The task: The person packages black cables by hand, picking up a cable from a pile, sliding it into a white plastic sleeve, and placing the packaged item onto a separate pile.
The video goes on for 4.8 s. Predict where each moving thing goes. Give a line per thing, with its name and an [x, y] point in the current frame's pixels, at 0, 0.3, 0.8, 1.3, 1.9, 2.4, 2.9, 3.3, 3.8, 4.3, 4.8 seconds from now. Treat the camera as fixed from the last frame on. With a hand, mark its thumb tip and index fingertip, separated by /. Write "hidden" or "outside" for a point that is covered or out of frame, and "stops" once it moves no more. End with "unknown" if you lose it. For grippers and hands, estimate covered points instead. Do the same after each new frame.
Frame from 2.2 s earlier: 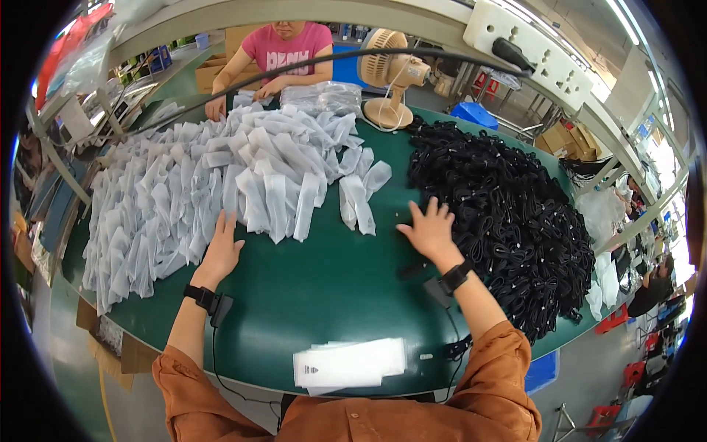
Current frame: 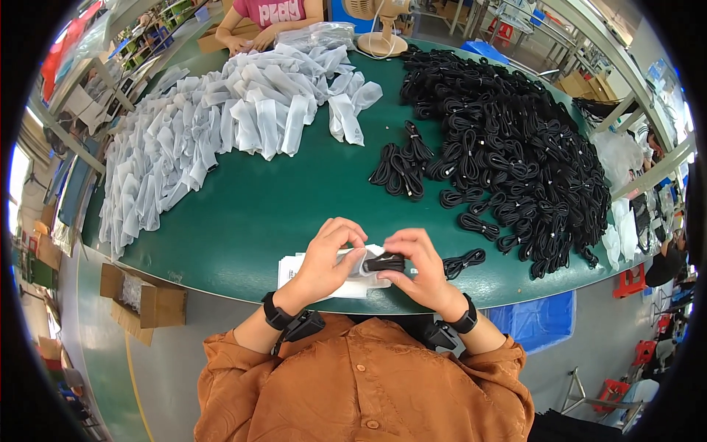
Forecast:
coiled black cable: [384, 263] [365, 231] [376, 230] hidden hidden hidden hidden hidden hidden hidden hidden
white plastic sleeve: [353, 263] [360, 243] [370, 250] [369, 234] [279, 167] stops
coiled black cable: [464, 263] [464, 263] [464, 263] [464, 263] [437, 256] [381, 284] [377, 267] hidden hidden hidden hidden
white plastic sleeve: hidden hidden hidden [337, 272] [336, 270] [337, 271] [352, 269] [287, 162] [283, 153] stops
coiled black cable: hidden hidden hidden hidden hidden hidden hidden [415, 180] [401, 235] [396, 289] [374, 264]
white plastic sleeve: hidden hidden hidden hidden hidden hidden hidden [339, 273] [335, 270] [341, 280] [355, 271]
left hand: [361, 249]/[357, 247] [361, 216]/[361, 220] [365, 215]/[375, 215] [375, 234]/[374, 222] [363, 281]/[360, 276] [355, 274]/[351, 270] [364, 257]/[362, 254] [292, 174]/[285, 164] [359, 277]/[358, 274] [365, 281]/[362, 279] [361, 261]/[356, 259]
right hand: [384, 267]/[387, 254] [384, 258]/[386, 238] [387, 250]/[381, 235] [411, 225]/[421, 217] [437, 270]/[441, 258] [403, 291]/[389, 276] [389, 274]/[379, 256] [412, 185]/[414, 166] [423, 238]/[417, 229] [401, 288]/[393, 283] [386, 275]/[381, 257]

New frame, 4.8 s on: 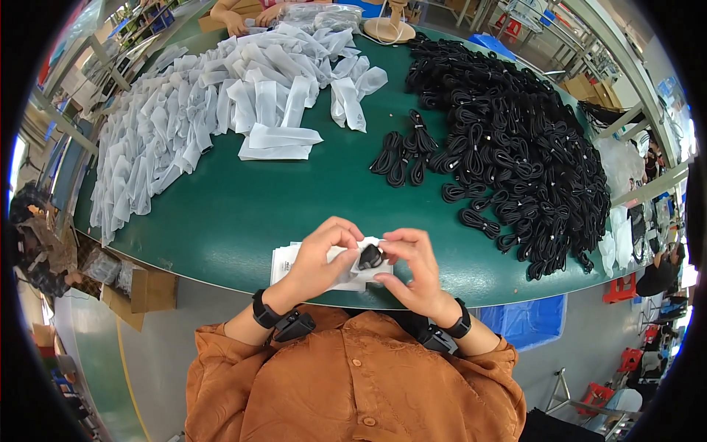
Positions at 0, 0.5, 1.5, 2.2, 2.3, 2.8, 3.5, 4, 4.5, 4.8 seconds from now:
coiled black cable: [371, 256] [372, 214] hidden hidden hidden hidden hidden hidden hidden hidden
white plastic sleeve: [351, 263] [359, 251] [295, 130] [300, 120] stops
coiled black cable: [479, 222] [479, 222] [479, 219] [386, 262] [381, 268] [371, 266] [372, 229] hidden hidden hidden
white plastic sleeve: hidden hidden [332, 262] [331, 262] [331, 264] [342, 260] [364, 245] [372, 243] [299, 135] [299, 135]
coiled black cable: [462, 191] [462, 191] [462, 191] [462, 191] [462, 191] [462, 191] [462, 191] [462, 191] [446, 211] [392, 257]
left hand: [357, 252]/[353, 251] [359, 205]/[362, 205] [301, 141]/[289, 126] [352, 267]/[349, 263] [350, 265]/[348, 262] [351, 253]/[348, 251] [359, 233]/[355, 234] [348, 210]/[343, 207] [356, 273]/[353, 265] [348, 264]/[346, 263]
right hand: [383, 268]/[379, 250] [386, 239]/[376, 231] [486, 220]/[489, 211] [409, 275]/[400, 257] [407, 278]/[398, 261] [389, 275]/[377, 263] [380, 243]/[390, 231] [390, 223]/[400, 219] [446, 217]/[451, 213] [403, 269]/[402, 255]

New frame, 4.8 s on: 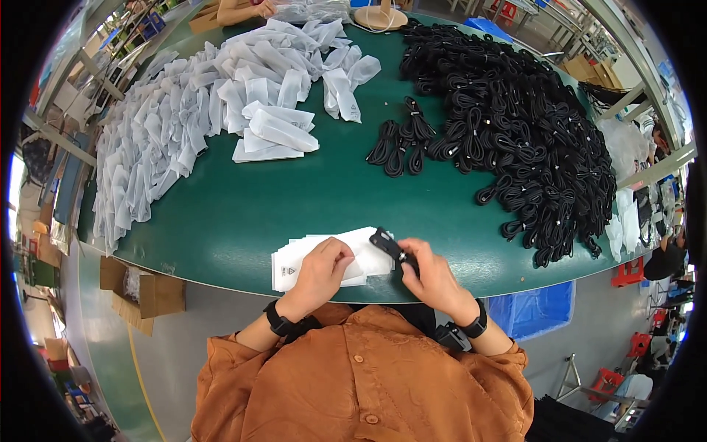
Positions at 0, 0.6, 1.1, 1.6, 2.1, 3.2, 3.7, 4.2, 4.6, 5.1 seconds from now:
coiled black cable: [393, 250] [382, 257] [360, 212] hidden hidden hidden hidden hidden hidden hidden
white plastic sleeve: [333, 259] [345, 254] [355, 218] [269, 167] stops
coiled black cable: [493, 191] [493, 191] [493, 191] [490, 195] [387, 260] hidden hidden hidden hidden hidden
white plastic sleeve: hidden hidden [337, 257] [337, 257] [333, 258] [286, 150] [307, 155] stops
coiled black cable: [517, 228] [517, 228] [517, 228] [517, 228] [517, 228] [512, 209] [493, 229] [444, 234] [383, 270] [374, 267]
left hand: [350, 259]/[348, 257] [360, 253]/[357, 250] [338, 202]/[341, 201] [356, 263]/[354, 248] [352, 260]/[349, 256] [303, 171]/[298, 161] [362, 264]/[359, 260] [356, 262]/[353, 258] [351, 257]/[349, 254] [354, 254]/[351, 253]
right hand: [406, 261]/[404, 247] [389, 264]/[377, 249] [398, 234]/[399, 219] [482, 203]/[487, 194] [402, 266]/[394, 247] [507, 219]/[524, 205] [485, 227]/[498, 217] [464, 249]/[459, 234] [424, 271]/[403, 266] [400, 274]/[386, 272]

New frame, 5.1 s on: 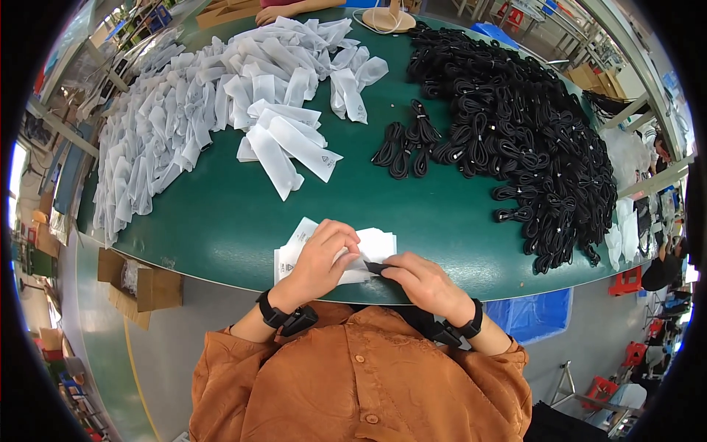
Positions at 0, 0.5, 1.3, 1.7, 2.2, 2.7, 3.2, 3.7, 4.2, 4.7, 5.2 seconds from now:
coiled black cable: [377, 267] [370, 238] hidden hidden hidden hidden hidden hidden hidden hidden hidden
white plastic sleeve: [335, 253] [351, 250] [280, 138] stops
coiled black cable: hidden hidden hidden hidden [467, 219] [379, 262] [376, 263] [349, 253] [386, 243] [381, 246] [356, 253]
white plastic sleeve: hidden hidden [339, 254] [339, 254] [338, 255] [338, 257] [343, 256] [335, 247] [355, 251] [342, 255] [335, 258]
bunch of coiled black cables: hidden [528, 215] [528, 215] [519, 216] [470, 231] stops
left hand: [356, 254]/[353, 252] [353, 226]/[352, 227] [247, 126]/[254, 120] [348, 261]/[348, 246] [354, 259]/[352, 255] [347, 254]/[345, 251] [353, 254]/[352, 251] [341, 244]/[339, 245] [348, 226]/[346, 225] [351, 232]/[349, 231] [346, 246]/[348, 239]
right hand: [401, 276]/[387, 272] [370, 258]/[368, 235] [530, 189]/[543, 185] [517, 209]/[544, 198] [469, 207]/[479, 190] [391, 272]/[386, 249] [389, 273]/[386, 257] [356, 255]/[363, 245] [397, 253]/[401, 242] [393, 263]/[393, 250] [360, 265]/[357, 255]

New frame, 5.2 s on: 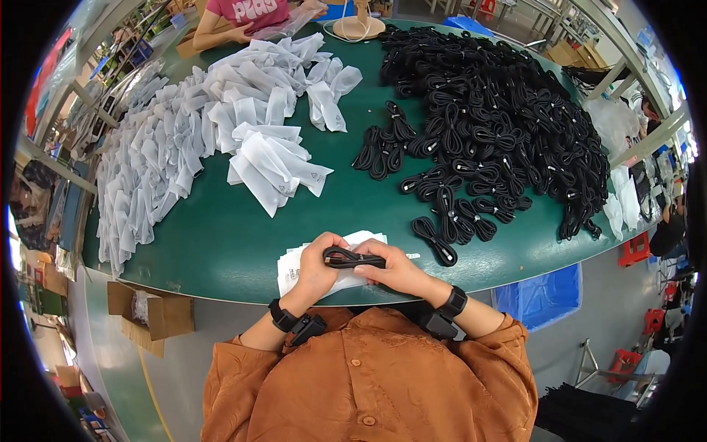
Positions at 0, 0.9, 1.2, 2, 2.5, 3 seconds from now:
coiled black cable: [353, 260] [388, 251] [379, 261] [355, 227] [342, 227] hidden
white plastic sleeve: [331, 266] [334, 265] [337, 267] [359, 254] [357, 256] [354, 245]
left hand: [344, 254]/[344, 248] [350, 253]/[348, 251] [349, 253]/[347, 251] [331, 220]/[328, 219] [339, 201]/[346, 200] [330, 199]/[338, 203]
right hand: [358, 271]/[355, 262] [391, 263]/[390, 249] [396, 270]/[390, 253] [356, 243]/[364, 226] [353, 246]/[359, 230] [350, 248]/[364, 246]

